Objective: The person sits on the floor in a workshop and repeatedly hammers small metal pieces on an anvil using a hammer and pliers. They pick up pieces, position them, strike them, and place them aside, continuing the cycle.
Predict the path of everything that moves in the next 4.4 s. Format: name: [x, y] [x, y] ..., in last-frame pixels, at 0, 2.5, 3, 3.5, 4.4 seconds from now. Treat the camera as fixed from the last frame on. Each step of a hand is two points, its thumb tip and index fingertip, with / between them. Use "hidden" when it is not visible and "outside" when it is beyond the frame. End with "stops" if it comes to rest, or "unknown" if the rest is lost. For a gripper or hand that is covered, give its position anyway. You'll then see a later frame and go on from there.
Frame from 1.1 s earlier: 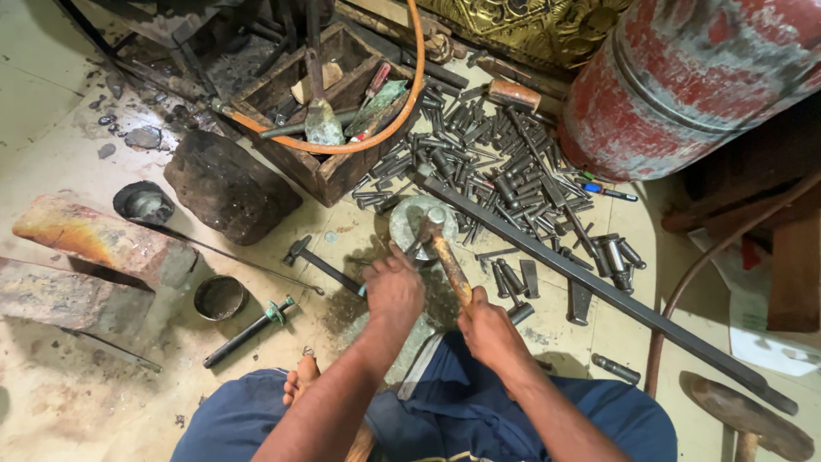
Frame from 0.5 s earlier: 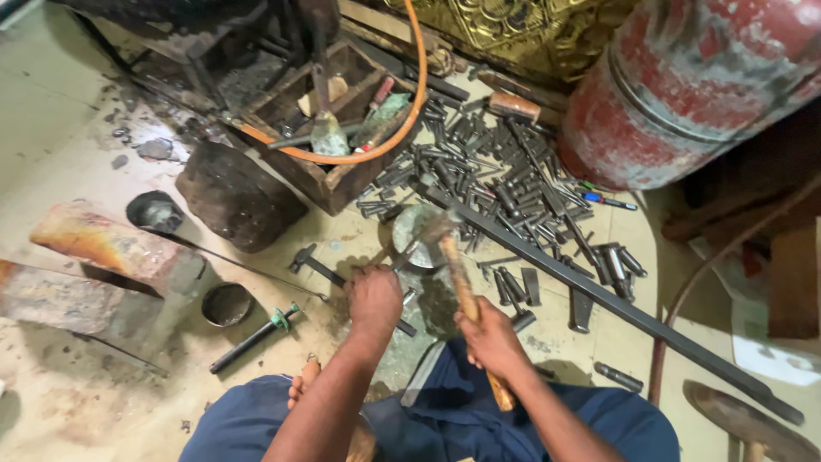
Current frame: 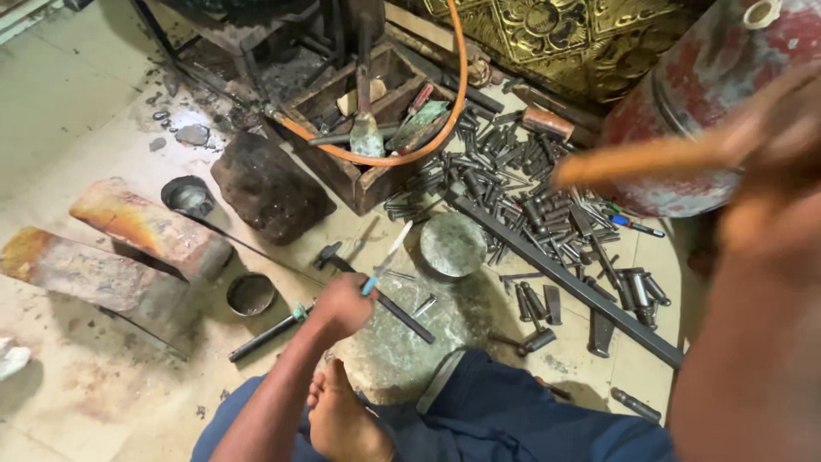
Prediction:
large wooden-handled hammer: [680, 157] [653, 246] [631, 216] [620, 220] [574, 269]
blue-handled pliers: [375, 280] [406, 269] [415, 262] [418, 262] [409, 291]
small silver metal bar: [402, 236] hidden [452, 250] [448, 248] [441, 260]
left hand: [367, 297]/[372, 295] [412, 264]/[401, 276] [413, 261]/[404, 267] [412, 263]/[402, 267] [405, 298]/[393, 290]
right hand: [732, 123]/[722, 128] [609, 277]/[610, 255] [601, 283]/[601, 269] [609, 276]/[604, 276] [556, 288]/[556, 291]

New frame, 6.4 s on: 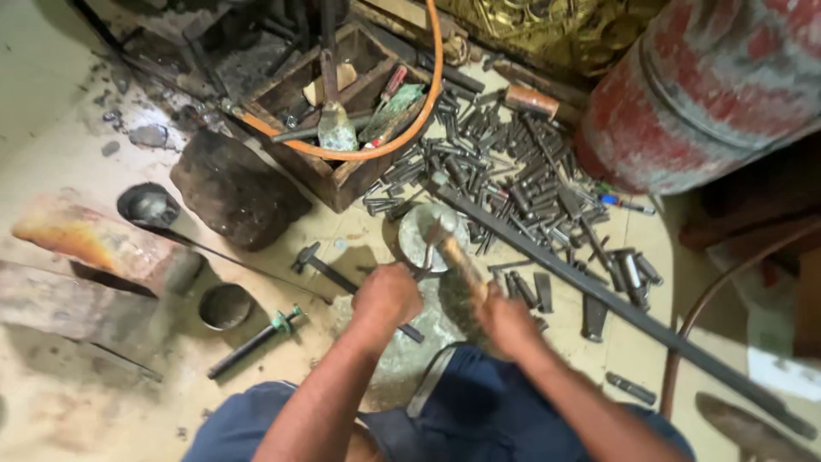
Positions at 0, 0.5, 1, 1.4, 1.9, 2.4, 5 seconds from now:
large wooden-handled hammer: [472, 282] [473, 282] [468, 297] [598, 202] [609, 193] [494, 298] [524, 282]
blue-handled pliers: [416, 277] [416, 274] [415, 273] [418, 274] [417, 272] [406, 283] [440, 292]
small silver metal bar: [428, 257] [428, 255] [429, 253] [429, 252] [425, 253] [426, 249] [442, 242]
left hand: [404, 290]/[402, 285] [402, 289]/[402, 280] [404, 289]/[404, 284] [407, 291]/[403, 283] [408, 283]/[406, 275] [413, 297]/[393, 293] [429, 280]/[451, 304]
right hand: [470, 302]/[485, 287] [478, 293]/[487, 283] [475, 318]/[487, 301] [547, 263]/[534, 265] [551, 252]/[552, 253] [493, 315]/[493, 311] [519, 302]/[515, 282]

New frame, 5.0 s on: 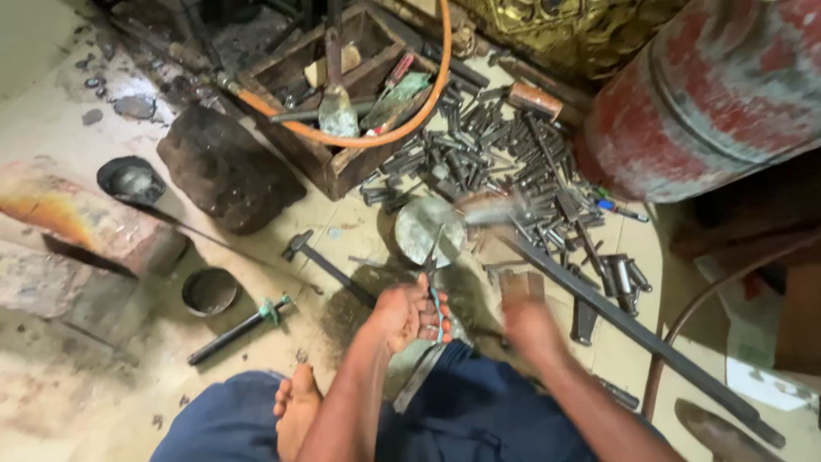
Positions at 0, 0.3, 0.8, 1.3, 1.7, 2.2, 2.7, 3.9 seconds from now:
large wooden-handled hammer: [520, 285] [645, 197] [630, 198] [600, 189] [505, 265] [488, 314] [461, 344] [467, 346]
blue-handled pliers: [432, 290] [428, 297] [421, 299] [418, 298] [416, 303] [431, 287] [374, 221] [389, 192]
small silver metal bar: [437, 239] [431, 242] [420, 248] [421, 243] [419, 249] [425, 231] [424, 231] [431, 232]
left hand: [422, 277]/[443, 303] [418, 273]/[430, 296] [417, 281]/[430, 299] [408, 279]/[429, 302] [406, 280]/[424, 302] [442, 290]/[439, 295] [384, 244]/[380, 231] [395, 198]/[412, 178]
right hand: [513, 305]/[511, 285] [595, 254]/[607, 232] [590, 241]/[587, 239] [552, 253]/[566, 230] [502, 291]/[512, 280] [477, 337]/[479, 325] [445, 370]/[450, 357] [449, 367]/[452, 355]

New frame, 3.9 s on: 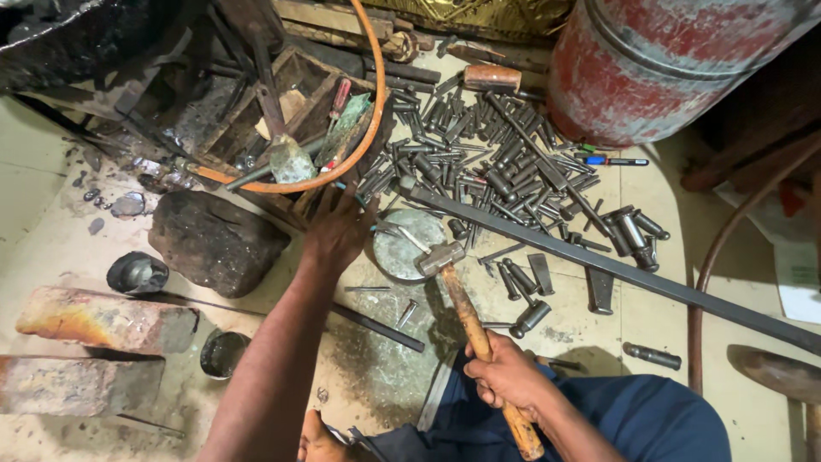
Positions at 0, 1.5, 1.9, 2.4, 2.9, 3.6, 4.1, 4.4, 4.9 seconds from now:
large wooden-handled hammer: [480, 344] [473, 288] [681, 199] [671, 181] [608, 177] [636, 191] [681, 205] [573, 180] [572, 197]
blue-handled pliers: [362, 213] [429, 298] [435, 300] [433, 306] [436, 299] [424, 299] stops
small silver metal bar: [414, 240] [431, 258] stops
left hand: [369, 217]/[381, 192] [435, 298]/[445, 324] [435, 291]/[446, 319] [430, 293]/[444, 322] [437, 287]/[436, 305] [430, 294]/[442, 319] [429, 295]/[441, 319] [429, 292]/[440, 322] [431, 289]/[434, 309]
right hand: [466, 370]/[467, 356] [478, 308]/[494, 303] [646, 206]/[662, 166] [603, 234]/[611, 190] [573, 236]/[578, 223] [523, 245]/[538, 214] [549, 243]/[572, 204] [561, 260]/[561, 226] [565, 252]/[562, 241]

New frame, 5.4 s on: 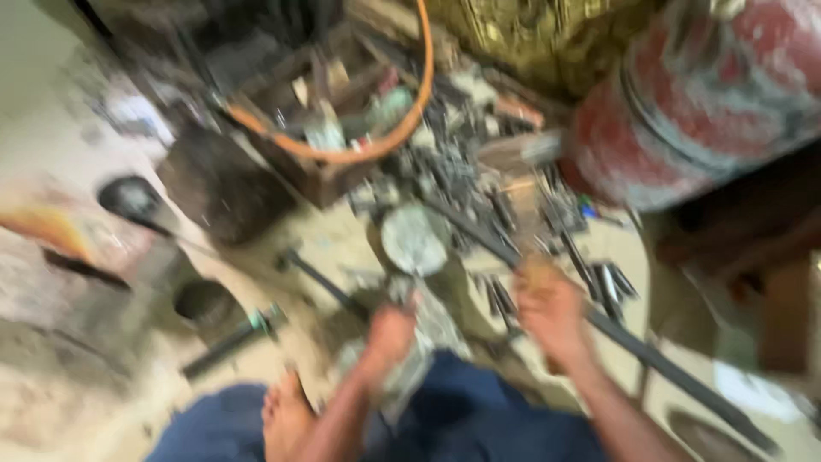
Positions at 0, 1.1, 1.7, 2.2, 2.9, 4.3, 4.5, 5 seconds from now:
large wooden-handled hammer: [532, 244] [537, 263] [490, 357] [501, 308] [466, 285] [506, 306] [506, 308] [516, 315]
blue-handled pliers: [407, 295] [406, 298] [390, 300] [377, 271] [382, 268] [382, 285] [402, 295] [382, 380]
small silver metal bar: hidden [419, 257] [403, 258] [412, 247] [415, 245] stops
left hand: [422, 295]/[408, 316] [420, 300]/[410, 329] [401, 304]/[382, 310] [371, 279]/[364, 271] [372, 279]/[365, 274] [385, 307]/[375, 305] [409, 315]/[394, 312] [396, 357]/[387, 367]
right hand: [530, 298]/[530, 276] [521, 300]/[527, 295] [470, 377]/[469, 361] [497, 341]/[510, 311] [471, 307]/[476, 276] [514, 340]/[523, 314] [512, 341]/[523, 310] [521, 334]/[523, 332]

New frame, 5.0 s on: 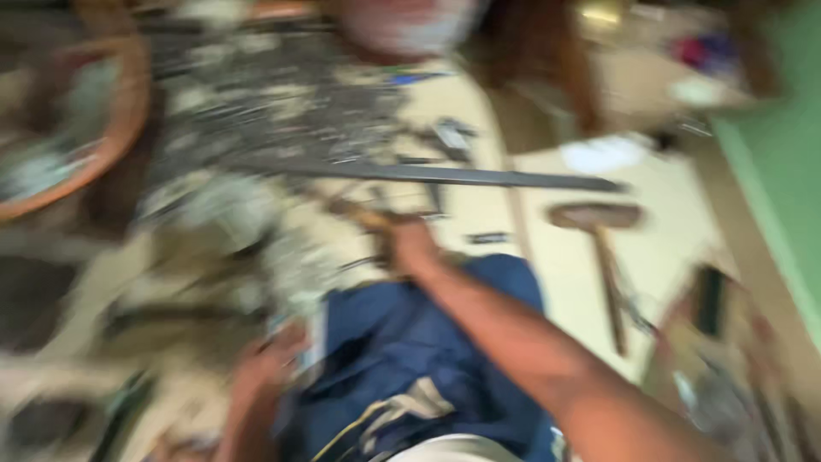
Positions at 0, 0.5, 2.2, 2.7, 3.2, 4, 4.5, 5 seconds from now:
blue-handled pliers: [298, 349] [244, 348] [270, 320] outside outside [337, 407] [293, 259] [284, 255]
small ball-peen hammer: hidden hidden hidden outside outside [311, 406] [415, 309] [408, 310]
left hand: [294, 324]/[299, 334] [261, 311]/[278, 317] [283, 302]/[280, 317] outside outside [316, 446]/[302, 428] [285, 269]/[311, 260] [273, 265]/[304, 260]
right hand: [382, 234]/[385, 231] [528, 232]/[536, 194] [473, 229]/[474, 225] unknown

